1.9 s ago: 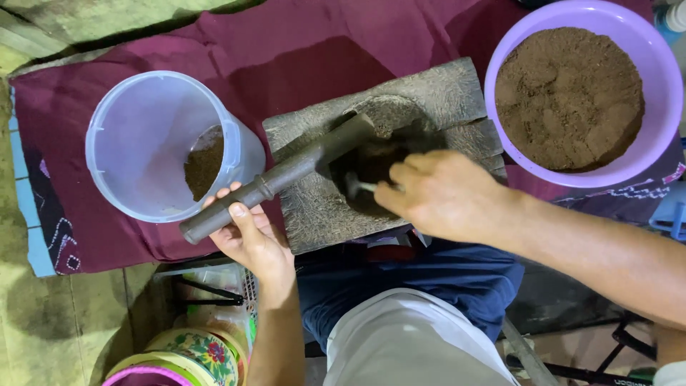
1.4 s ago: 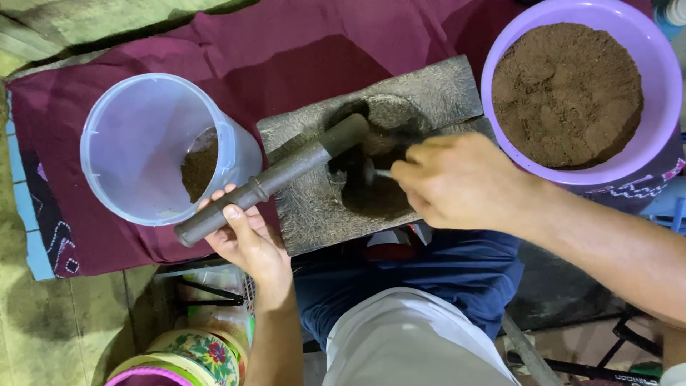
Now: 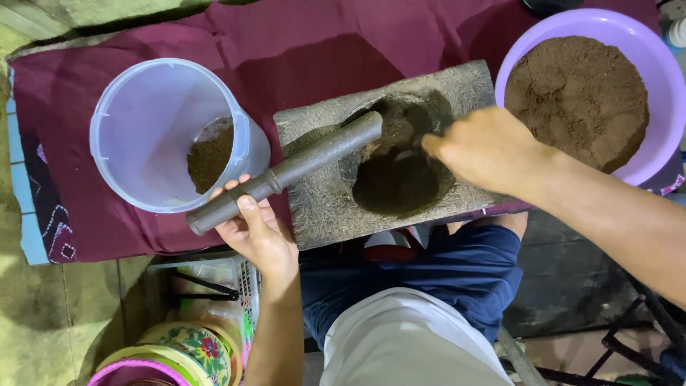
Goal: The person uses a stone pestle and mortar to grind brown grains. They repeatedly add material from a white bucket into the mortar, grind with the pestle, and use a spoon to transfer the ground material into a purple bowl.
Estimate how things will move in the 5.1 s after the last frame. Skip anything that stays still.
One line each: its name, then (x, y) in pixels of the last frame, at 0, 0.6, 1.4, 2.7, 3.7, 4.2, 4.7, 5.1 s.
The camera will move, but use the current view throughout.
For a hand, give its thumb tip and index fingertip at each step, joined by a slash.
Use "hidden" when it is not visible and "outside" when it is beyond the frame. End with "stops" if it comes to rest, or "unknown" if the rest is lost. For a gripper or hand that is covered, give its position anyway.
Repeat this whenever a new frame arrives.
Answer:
metal spoon: (415, 150) (422, 108) (415, 119) (409, 141) (394, 136) (407, 143) (390, 150) (401, 159)
right hand: (448, 153)/(452, 159) (456, 106)/(470, 124) (438, 117)/(448, 131) (438, 132)/(450, 143) (424, 136)/(421, 138) (426, 140)/(436, 140) (407, 143)/(423, 152) (418, 158)/(436, 162)

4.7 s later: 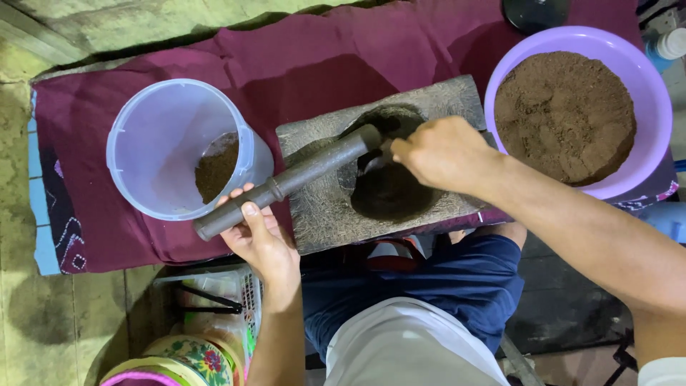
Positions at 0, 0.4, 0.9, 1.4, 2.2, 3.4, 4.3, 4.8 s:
metal spoon: (384, 159) (395, 167) (408, 152) (421, 111) (408, 124) (418, 137) (404, 149) (423, 145)
left hand: (249, 205)/(224, 201) (250, 204)/(225, 201) (251, 205)/(225, 201) (246, 208)/(226, 199) (246, 195)/(234, 198) (245, 191)/(233, 196) (213, 191)/(232, 194) (195, 193)/(221, 200)
right hand: (399, 152)/(415, 160) (410, 166)/(428, 170) (428, 143)/(445, 157) (436, 108)/(470, 129) (423, 127)/(436, 133) (448, 152)/(450, 153) (427, 151)/(433, 152) (455, 150)/(459, 159)

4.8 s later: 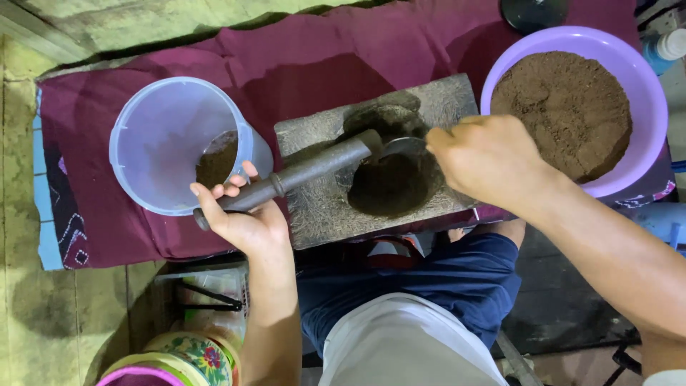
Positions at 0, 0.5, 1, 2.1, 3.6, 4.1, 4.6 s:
dark grey pestle: (289, 179) (341, 176) (379, 185) (398, 181) (377, 183) (351, 187) (362, 181)
metal spoon: (417, 143) (487, 69) (412, 26) (398, 46) stops
left hand: (193, 186)/(219, 194) (271, 166)/(284, 181) (358, 189)/(366, 209) (390, 172)/(381, 200) (361, 163)/(359, 204) (375, 157)/(365, 198) (342, 195)/(340, 229)
right hand: (448, 147)/(452, 156) (531, 95)/(522, 109) (433, 54)/(430, 69) (423, 65)/(425, 81) stops

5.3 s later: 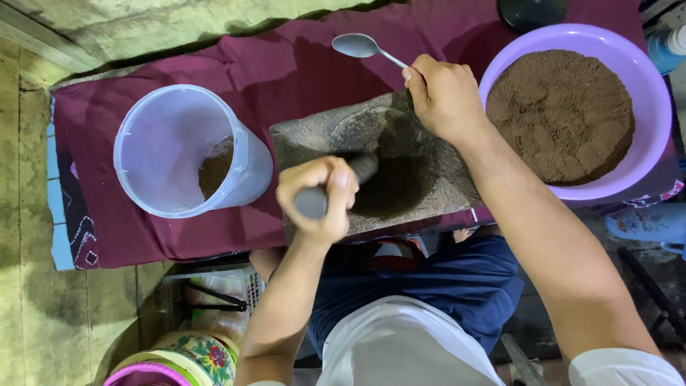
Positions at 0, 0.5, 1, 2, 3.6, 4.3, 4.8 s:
dark grey pestle: (352, 174) (351, 183) (347, 191) (344, 197) (357, 185) (348, 190) (355, 192)
metal spoon: (382, 51) (383, 53) (382, 54) (413, 137) (405, 142) (399, 151) (401, 133)
left hand: (345, 165)/(345, 209) (346, 201)/(332, 232) (329, 197)/(333, 223) (324, 196)/(327, 225) (348, 171)/(344, 210) (329, 178)/(330, 217) (350, 193)/(344, 235)
right hand: (409, 71)/(416, 85) (410, 70)/(419, 86) (409, 71)/(416, 86) (455, 144)/(444, 127) (539, 262)/(546, 241) (426, 148)/(426, 131) (443, 137)/(444, 142)

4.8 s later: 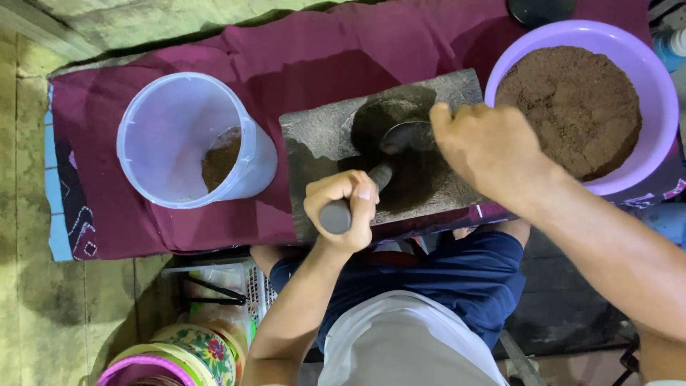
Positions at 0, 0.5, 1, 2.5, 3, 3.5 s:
dark grey pestle: (372, 182) (339, 196) (364, 187) (351, 201) (354, 199) (356, 211)
metal spoon: (415, 124) (407, 144) (426, 113) (419, 139) (413, 136) (412, 62)
left hand: (368, 183)/(359, 226) (322, 190)/(323, 237) (349, 185)/(345, 226) (378, 168)/(353, 212) (384, 166)/(363, 211) (382, 185)/(356, 217)
right hand: (456, 130)/(458, 135) (438, 134)/(437, 141) (493, 127)/(482, 119) (457, 146)/(454, 152) (447, 132)/(440, 134) (461, 79)/(464, 91)

